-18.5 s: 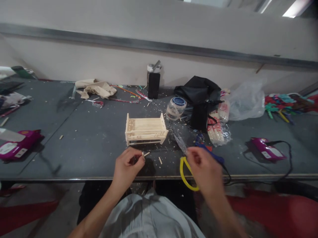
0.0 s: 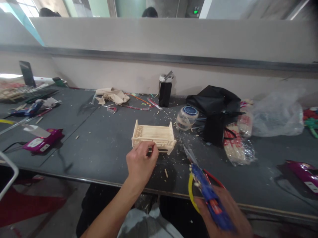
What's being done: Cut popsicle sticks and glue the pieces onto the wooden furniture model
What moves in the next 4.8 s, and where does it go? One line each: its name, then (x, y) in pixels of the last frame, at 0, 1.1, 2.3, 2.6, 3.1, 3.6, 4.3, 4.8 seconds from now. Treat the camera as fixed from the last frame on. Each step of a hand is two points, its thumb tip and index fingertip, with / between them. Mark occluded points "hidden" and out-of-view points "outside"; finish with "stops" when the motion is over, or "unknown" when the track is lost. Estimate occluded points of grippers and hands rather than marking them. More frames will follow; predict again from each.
left hand: (153, 146)/(155, 147) (149, 153)/(150, 153) (140, 141)/(145, 137) (149, 139)/(155, 135) (149, 140)/(157, 143) (149, 140)/(156, 144) (151, 140)/(154, 143) (152, 141)/(153, 143)

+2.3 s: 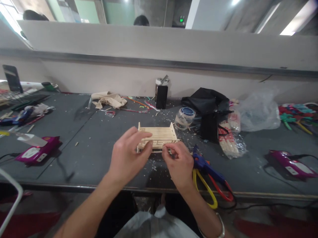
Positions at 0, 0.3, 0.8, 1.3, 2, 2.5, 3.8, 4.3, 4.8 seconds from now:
left hand: (149, 142)/(153, 137) (155, 140)/(161, 136) (155, 140)/(163, 143) (155, 141)/(162, 144) (157, 141)/(159, 144) stops

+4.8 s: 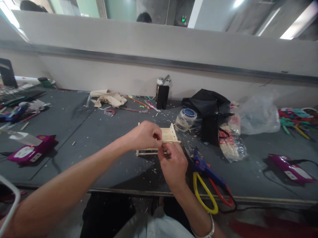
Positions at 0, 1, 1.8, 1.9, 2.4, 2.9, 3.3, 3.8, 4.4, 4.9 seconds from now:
left hand: (158, 143)/(159, 145) (160, 143)/(161, 145) (161, 142)/(155, 146) (162, 141)/(155, 147) (162, 138)/(158, 144) (159, 143)/(158, 147) (161, 142)/(159, 147) (160, 142)/(155, 148) (160, 142)/(155, 148) (159, 134)/(153, 140)

